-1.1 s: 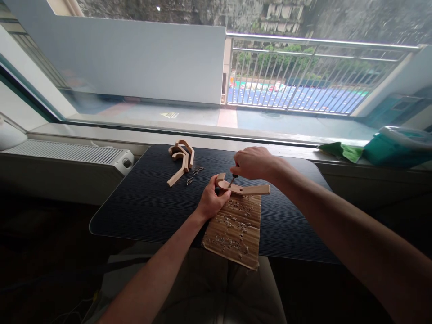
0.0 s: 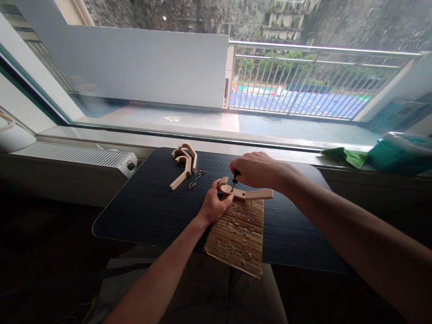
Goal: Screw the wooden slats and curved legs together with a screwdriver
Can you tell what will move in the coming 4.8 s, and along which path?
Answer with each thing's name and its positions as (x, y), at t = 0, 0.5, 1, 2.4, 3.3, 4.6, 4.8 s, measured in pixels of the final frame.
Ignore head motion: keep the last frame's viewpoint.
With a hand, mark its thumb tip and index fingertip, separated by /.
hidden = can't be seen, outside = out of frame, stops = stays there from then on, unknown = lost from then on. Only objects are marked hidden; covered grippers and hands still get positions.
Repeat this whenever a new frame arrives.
right hand: (241, 176)/(238, 176) (230, 172)/(236, 173) (237, 174)/(240, 177) (235, 169)/(241, 172) (238, 180)/(238, 179) (232, 180)/(235, 177) (233, 177)/(234, 177)

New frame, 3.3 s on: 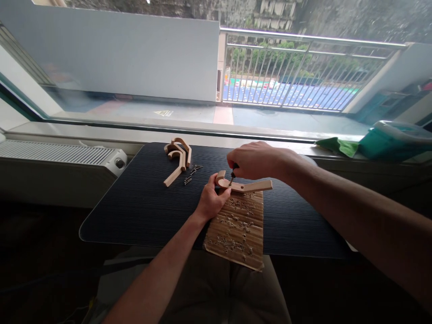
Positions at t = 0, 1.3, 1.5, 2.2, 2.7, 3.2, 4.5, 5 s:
black-handled screwdriver: (234, 172) (231, 169) (230, 170) (231, 175) (232, 172) (231, 173) (238, 175) (264, 180)
left hand: (230, 190)/(224, 176) (229, 189)/(224, 176) (229, 189)/(224, 176) (229, 189)/(224, 176) (227, 189)/(224, 176) (228, 189)/(224, 176) (229, 190)/(225, 177) (234, 197)/(221, 171)
right hand: (236, 174)/(235, 172) (229, 174)/(232, 171) (229, 171)/(231, 171) (233, 174)/(234, 175) (235, 175)/(234, 176) (233, 174)/(234, 176) (241, 175)/(248, 178) (257, 184)/(262, 179)

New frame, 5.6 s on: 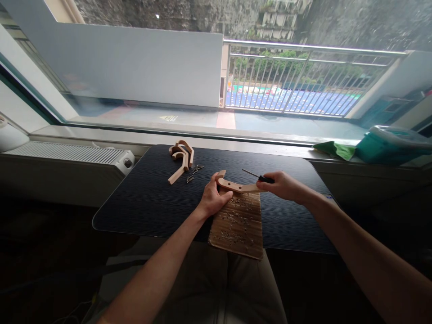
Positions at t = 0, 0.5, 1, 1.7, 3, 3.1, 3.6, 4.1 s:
black-handled screwdriver: (261, 177) (262, 179) (240, 177) (233, 175) (219, 175) (222, 176) (223, 177) (224, 181)
left hand: (230, 192)/(222, 172) (231, 193)/(224, 178) (227, 191)/(223, 180) (225, 190)/(221, 182) stops
right hand: (257, 184)/(262, 190) (258, 183)/(262, 186) (243, 177)/(240, 180) (237, 176)/(236, 182) (225, 176)/(225, 179) (226, 175)/(226, 178) (227, 179)/(223, 181) (224, 177)/(223, 175)

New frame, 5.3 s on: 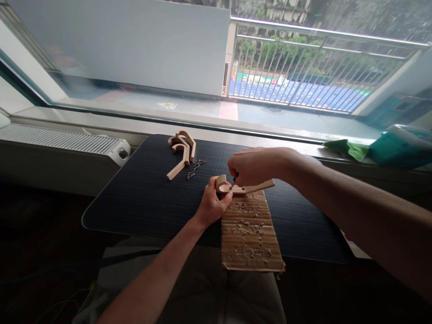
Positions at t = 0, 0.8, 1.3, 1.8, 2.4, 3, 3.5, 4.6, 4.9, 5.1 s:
black-handled screwdriver: (236, 176) (236, 174) (232, 174) (234, 178) (235, 179) (232, 173) (232, 173) (272, 175) stops
left hand: (232, 193)/(226, 184) (231, 193)/(227, 184) (231, 193)/(226, 184) (231, 193)/(227, 185) (231, 193)/(226, 184) (231, 192)/(226, 184) (231, 193)/(226, 184) (237, 204)/(230, 187) (240, 201)/(234, 184) (240, 193)/(229, 177)
right hand: (238, 183)/(238, 181) (235, 180)/(236, 174) (235, 175)/(235, 175) (242, 177)/(238, 179) (234, 174)/(241, 174) (238, 173)/(238, 175) (234, 175)/(235, 175) (271, 179)/(272, 182) (269, 181)/(266, 181) (274, 182)/(269, 182)

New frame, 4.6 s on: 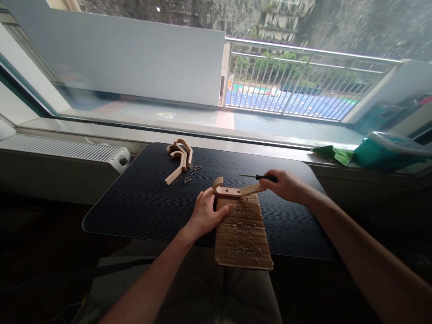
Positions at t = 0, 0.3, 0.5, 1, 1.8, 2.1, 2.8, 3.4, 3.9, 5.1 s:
black-handled screwdriver: (261, 177) (258, 176) (259, 176) (268, 186) (253, 172) (248, 169) (227, 173) (217, 170) (223, 174) (220, 173)
curved wooden leg with two holes: (236, 193) (237, 188) (235, 186) (242, 187) (232, 178) (228, 179) (227, 184) stops
brown ribbed slat board: (241, 229) (240, 228) (237, 227) (241, 229) (237, 212) (236, 212) (240, 217) stops
left hand: (229, 205)/(224, 189) (232, 201)/(227, 186) (231, 193)/(222, 179) (234, 193)/(225, 172) (227, 183)/(221, 175) (221, 184)/(215, 175) (221, 187)/(218, 181) stops
right hand: (259, 180)/(261, 184) (257, 183)/(256, 183) (261, 183)/(258, 183) (272, 193)/(266, 191) (258, 176)/(253, 170) (247, 170)/(244, 170) (225, 172)/(227, 174) (221, 173)/(218, 174) (224, 173)/(226, 173) (221, 173)/(221, 174)

